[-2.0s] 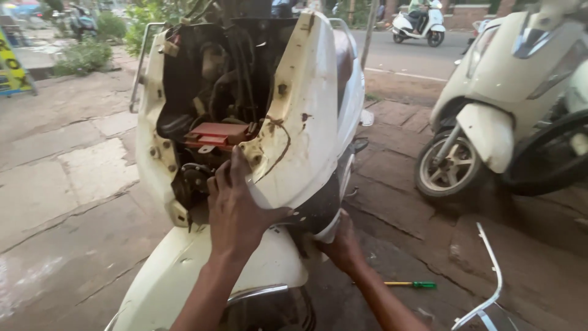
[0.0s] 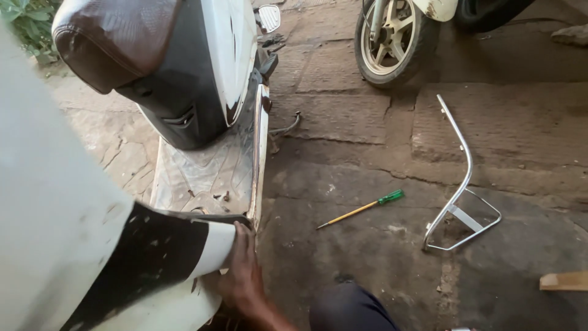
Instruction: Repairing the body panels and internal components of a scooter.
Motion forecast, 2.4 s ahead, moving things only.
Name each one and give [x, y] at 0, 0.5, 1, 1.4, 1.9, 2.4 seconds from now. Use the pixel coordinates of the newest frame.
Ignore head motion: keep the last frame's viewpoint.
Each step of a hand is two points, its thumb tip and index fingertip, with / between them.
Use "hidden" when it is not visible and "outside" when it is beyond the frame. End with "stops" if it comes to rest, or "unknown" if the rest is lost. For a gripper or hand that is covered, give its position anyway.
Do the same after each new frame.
white scooter front side panel with black stripe: [64, 230] [50, 255] [19, 220] [71, 189] [191, 165] [276, 117]
right hand: [203, 274]/[240, 220] [212, 263]/[243, 219] [217, 262]/[255, 233] [215, 266]/[236, 216] [212, 282]/[236, 235] [229, 280]/[258, 243]

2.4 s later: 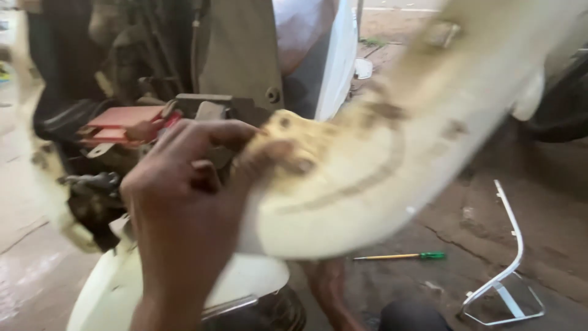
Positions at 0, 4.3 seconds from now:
white scooter front side panel with black stripe: [436, 147] [131, 200]
right hand: [303, 268]/[333, 246] [315, 224]/[288, 227]

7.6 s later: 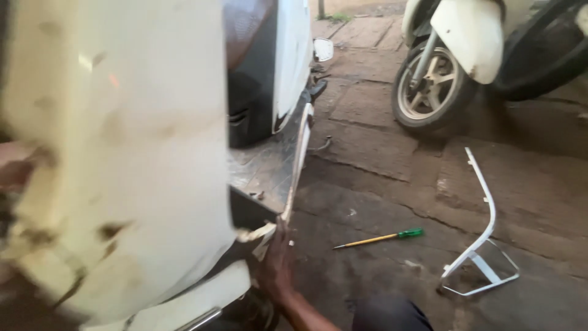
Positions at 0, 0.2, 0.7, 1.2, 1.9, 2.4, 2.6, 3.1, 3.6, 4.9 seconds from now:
white scooter front side panel with black stripe: [138, 193] [176, 152] [112, 167] [122, 162] [56, 138] [26, 147] [44, 147] [41, 162] [2, 180] hidden
left hand: [35, 291]/[50, 282] outside/[11, 220] outside outside outside outside [13, 306]/outside [11, 315]/outside [2, 329]/outside outside
right hand: [255, 255]/[281, 218] [237, 253]/[274, 210] [234, 265]/[251, 217] [219, 267]/[239, 213] [143, 106]/[227, 59] outside/[96, 45] [10, 88]/[126, 50] [22, 100]/[126, 71] outside/[75, 89] unknown

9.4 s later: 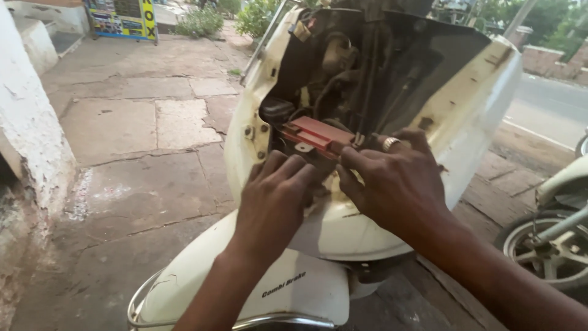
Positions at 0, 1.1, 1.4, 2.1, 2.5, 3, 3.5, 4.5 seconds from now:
white scooter front side panel with black stripe: [441, 165] [446, 167] [442, 166] [440, 170] [458, 175] [442, 183] [469, 183] [430, 181]
left hand: [313, 190]/[325, 164] [316, 193]/[332, 164] [318, 202]/[325, 183] [319, 193]/[331, 167] [317, 201]/[331, 181] [501, 202]/[538, 132] [536, 163]/[567, 90] [552, 67]/[522, 63]
right hand: [339, 170]/[349, 167] [340, 166]/[352, 158] [338, 176]/[347, 158] [342, 170]/[347, 151] [360, 174]/[365, 154] [490, 247]/[459, 228] [435, 249]/[447, 226] [406, 277]/[430, 242]

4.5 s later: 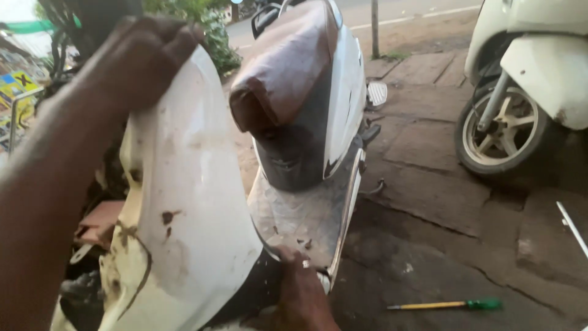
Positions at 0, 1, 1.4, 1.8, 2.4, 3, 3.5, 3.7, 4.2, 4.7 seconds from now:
white scooter front side panel with black stripe: [188, 216] [172, 226] [141, 228] [174, 259] [228, 285] [233, 300] [224, 294] [224, 301] [222, 287] [236, 292]
left hand: [195, 31]/[196, 34] [196, 48]/[187, 58] [297, 277]/[296, 233] [305, 301]/[318, 263] [316, 293]/[332, 260] [322, 306]/[324, 278] [320, 298]/[318, 278] [331, 300]/[334, 274] [334, 289]/[330, 276] [333, 266]/[330, 270]
right hand: [272, 297]/[280, 245] [298, 316]/[325, 271] [294, 323]/[321, 273] [326, 323]/[342, 328] [322, 298]/[320, 295] [324, 288]/[338, 282] [333, 304]/[325, 278] [329, 290]/[327, 277] [317, 283]/[319, 277] [333, 300]/[334, 278]

